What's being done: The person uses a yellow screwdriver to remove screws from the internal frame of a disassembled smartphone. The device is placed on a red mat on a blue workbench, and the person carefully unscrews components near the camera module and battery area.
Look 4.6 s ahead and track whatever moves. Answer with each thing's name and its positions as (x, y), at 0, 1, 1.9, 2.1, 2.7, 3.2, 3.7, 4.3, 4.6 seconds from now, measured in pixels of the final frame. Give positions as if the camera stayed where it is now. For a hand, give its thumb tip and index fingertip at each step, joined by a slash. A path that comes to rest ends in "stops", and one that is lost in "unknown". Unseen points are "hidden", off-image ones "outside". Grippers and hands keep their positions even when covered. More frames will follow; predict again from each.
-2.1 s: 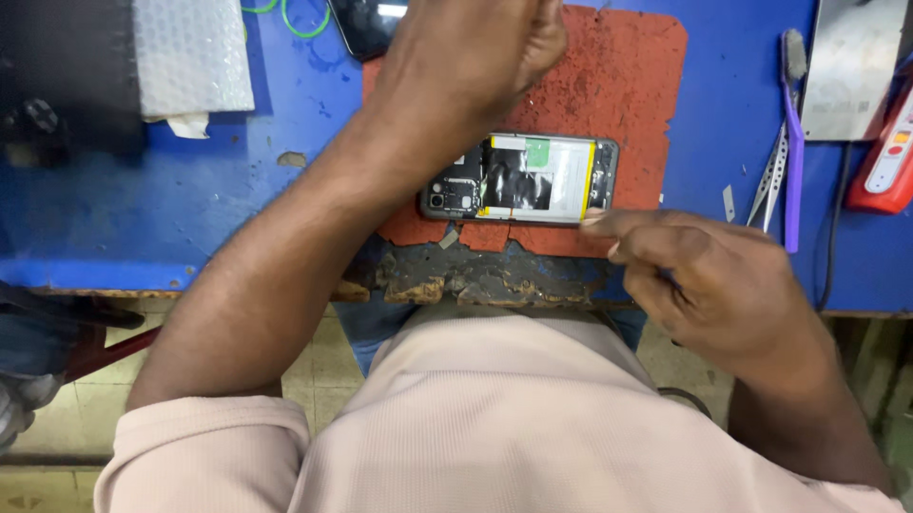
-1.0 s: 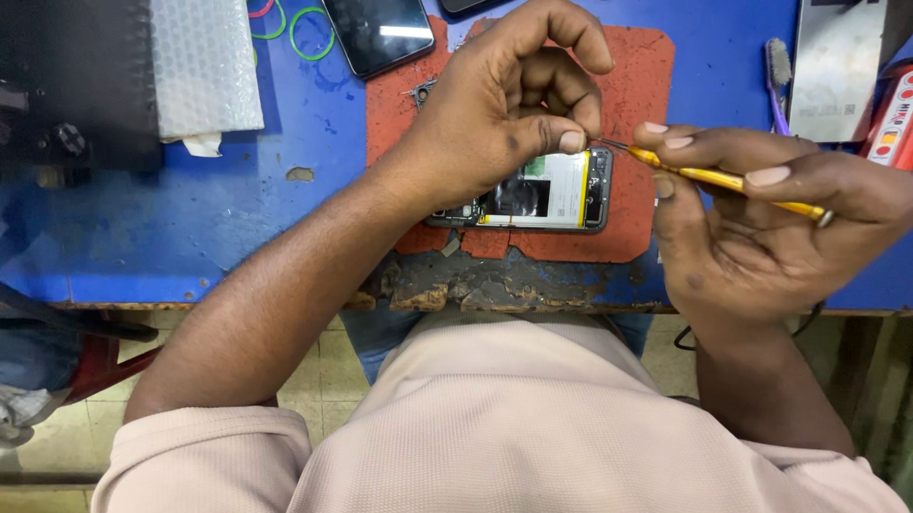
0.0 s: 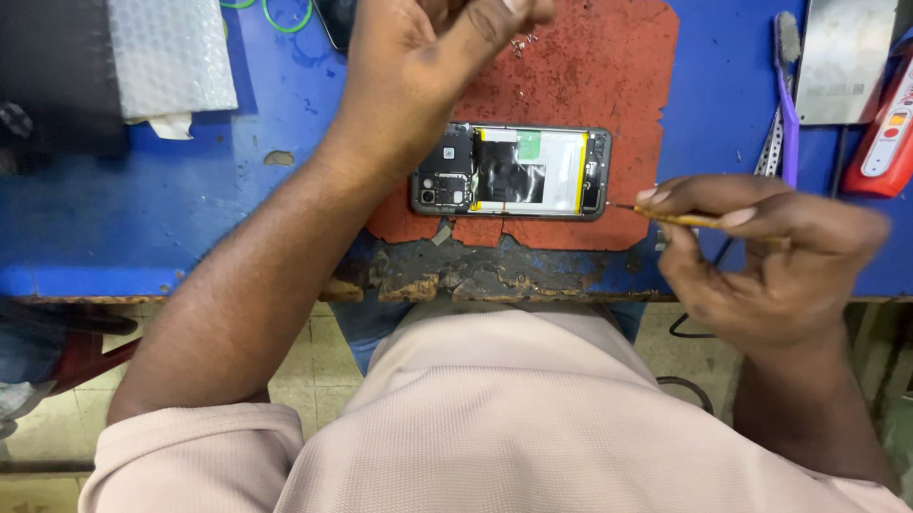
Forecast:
yellow screwdriver: (682, 218) (652, 227) (624, 222) (628, 230) (719, 156) (694, 157) (690, 144) (684, 137) (675, 138)
left hand: outside (502, 48)/(506, 30) unknown
right hand: (670, 221)/(729, 209) (620, 236)/(662, 211) (616, 229)/(649, 217) (623, 244)/(647, 231) (677, 145)/(783, 140) (645, 150)/(746, 133) (645, 142)/(749, 114) (660, 136)/(723, 108) (633, 137)/(696, 104)

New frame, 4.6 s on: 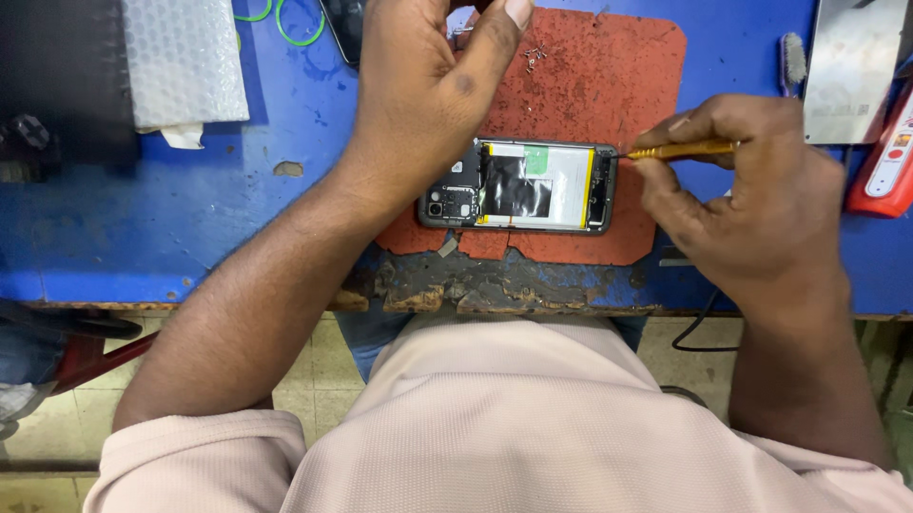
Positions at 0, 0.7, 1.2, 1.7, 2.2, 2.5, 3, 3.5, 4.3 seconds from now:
yellow screwdriver: (682, 150) (716, 145) (750, 136) (732, 128) (727, 129) (682, 162) (670, 152) (675, 155) (680, 150)
left hand: outside/(519, 20) (515, 13)/(509, 16) (506, 16)/(503, 20) (510, 11)/(506, 22) (509, 13)/(505, 23) (502, 26)/(504, 16) (528, 49)/(532, 42) (535, 53)/(538, 47) (561, 89)/(558, 57)
right hand: (640, 148)/(705, 118) (676, 151)/(757, 124) (708, 150)/(791, 129) (692, 140)/(780, 112) (687, 143)/(771, 114) (641, 156)/(696, 137) (626, 150)/(679, 126) (636, 150)/(670, 132) (631, 150)/(679, 128)

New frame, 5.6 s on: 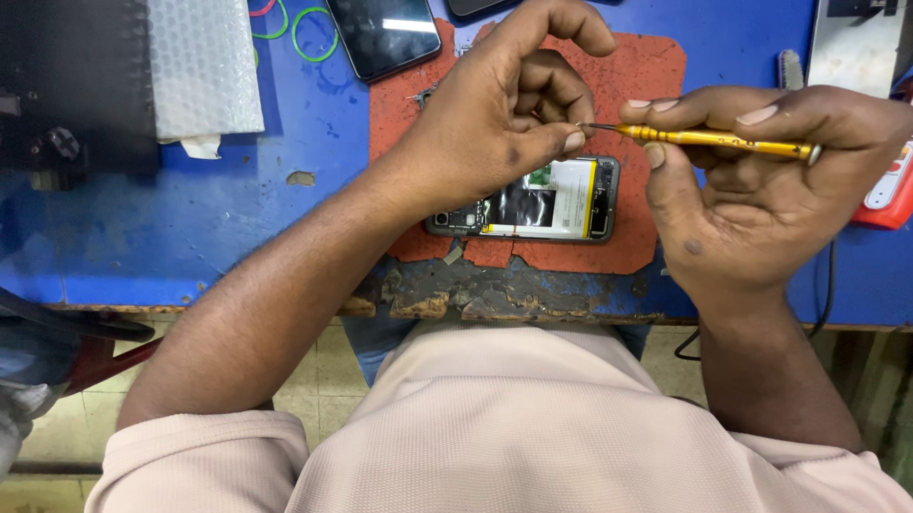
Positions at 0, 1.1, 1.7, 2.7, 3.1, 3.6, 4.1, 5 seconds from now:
yellow screwdriver: (706, 138) (714, 191) (692, 190) (669, 183) (722, 153) (718, 155) (702, 150) (715, 186)
opened smartphone: (521, 197) (521, 197) (521, 197) (521, 197) (521, 197) (521, 197) (521, 197) (499, 181)
left hand: (578, 133)/(592, 54) (545, 61)/(533, 70) (555, 68)/(555, 53) (568, 112)/(588, 37) (583, 143)/(621, 64) (588, 145)/(621, 65) (586, 173)/(631, 56) (434, 229)/(411, 129)
right hand: (668, 137)/(762, 131) (681, 188)/(756, 177) (639, 184)/(688, 171) (638, 181)/(673, 159) (685, 137)/(766, 130) (677, 146)/(773, 142) (652, 153)/(756, 133) (665, 186)/(707, 172)

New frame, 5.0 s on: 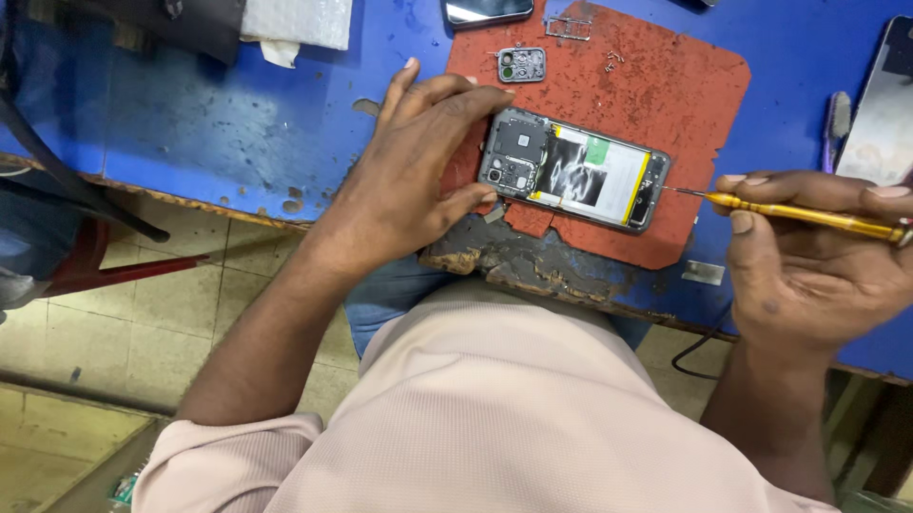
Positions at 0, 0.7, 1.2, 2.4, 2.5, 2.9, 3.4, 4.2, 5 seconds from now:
yellow screwdriver: (799, 214) (647, 229) hidden hidden (602, 222) (766, 69) (741, 57) (652, 189) (613, 187)
opened smartphone: (573, 170) (622, 181) stops
left hand: (493, 205)/(505, 97) (540, 230)/(564, 109) (541, 232)/(562, 113) (534, 235)/(558, 124) stops
right hand: (744, 205)/(796, 199) (621, 224)/(670, 216) (611, 232)/(643, 221) (596, 240)/(636, 220) (592, 235)/(632, 222) (722, 77)/(804, 58) (710, 69)/(785, 43) (624, 195)/(685, 171) (582, 208)/(614, 184)

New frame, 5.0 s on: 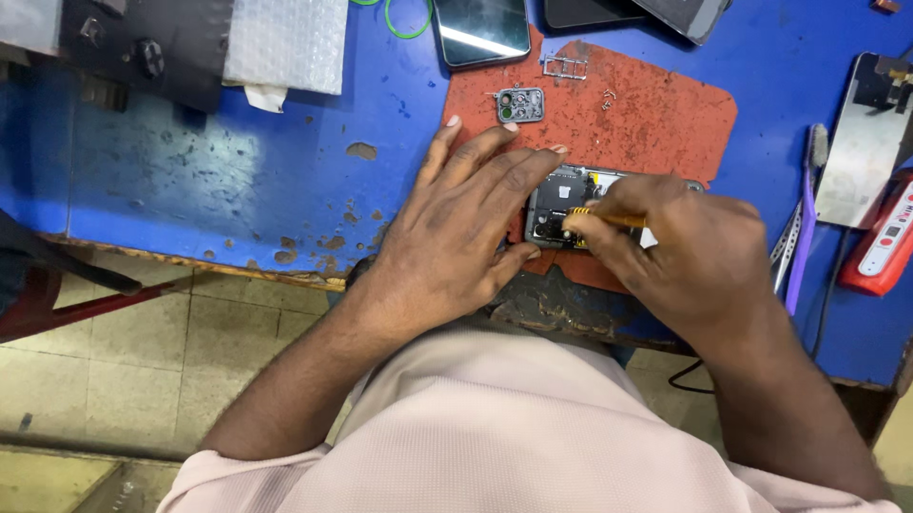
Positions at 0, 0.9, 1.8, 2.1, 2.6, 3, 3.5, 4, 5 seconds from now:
yellow screwdriver: (606, 215) (584, 218) (725, 198) (723, 187) (689, 188) (656, 226) (593, 271) (593, 286) (631, 306)
small camera lens cover: (519, 104) (519, 104) (519, 104) (525, 114) (613, 217) (604, 219) (548, 224) (554, 225) (565, 231)
left hand: (531, 258)/(552, 154) (531, 256)/(556, 154) (495, 142)/(513, 62) (502, 114)/(538, 49) (600, 248)/(638, 252) (535, 231)/(590, 200) (496, 239)/(528, 207) (513, 256)/(535, 229) (512, 266)/(544, 238)
right hand: (577, 234)/(608, 212) (583, 222)/(610, 200) (692, 200)/(755, 142) (692, 184)/(692, 164) (664, 193)/(632, 197) (596, 223)/(608, 198) (556, 243)/(566, 214) (572, 252)/(562, 226) (608, 264)/(586, 232)

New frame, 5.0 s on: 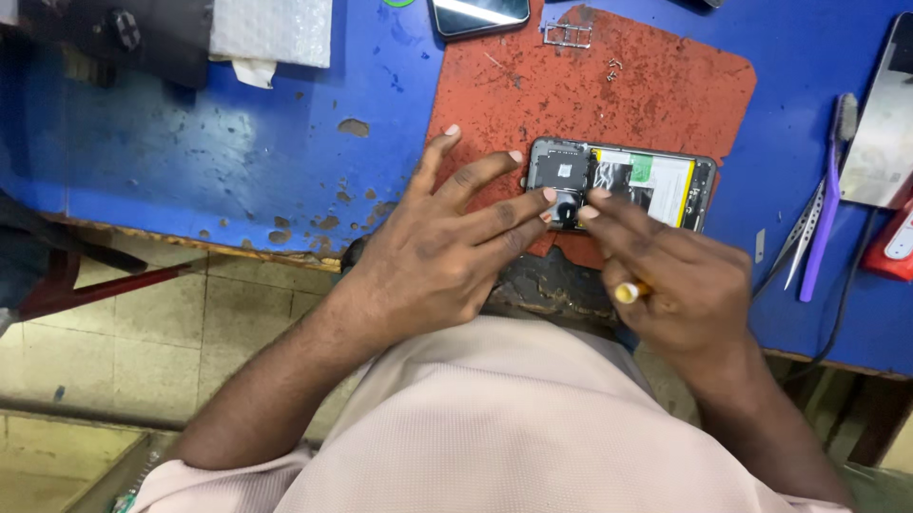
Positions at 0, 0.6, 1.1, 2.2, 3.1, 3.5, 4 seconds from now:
yellow screwdriver: (633, 291) (612, 292) (799, 253) (769, 64) (668, 181) (661, 188) (617, 234)
left hand: (507, 247)/(541, 217) (506, 249)/(532, 222) (497, 232)/(538, 214) (519, 175)/(541, 152) (554, 190)/(540, 176) (557, 202)/(547, 176) (539, 228)/(573, 128)
right hand: (610, 245)/(585, 211) (586, 251)/(573, 221) (785, 225)/(727, 206) (730, 84)/(817, 61) (635, 188)/(720, 173) (623, 193)/(714, 166) (593, 236)/(626, 219)

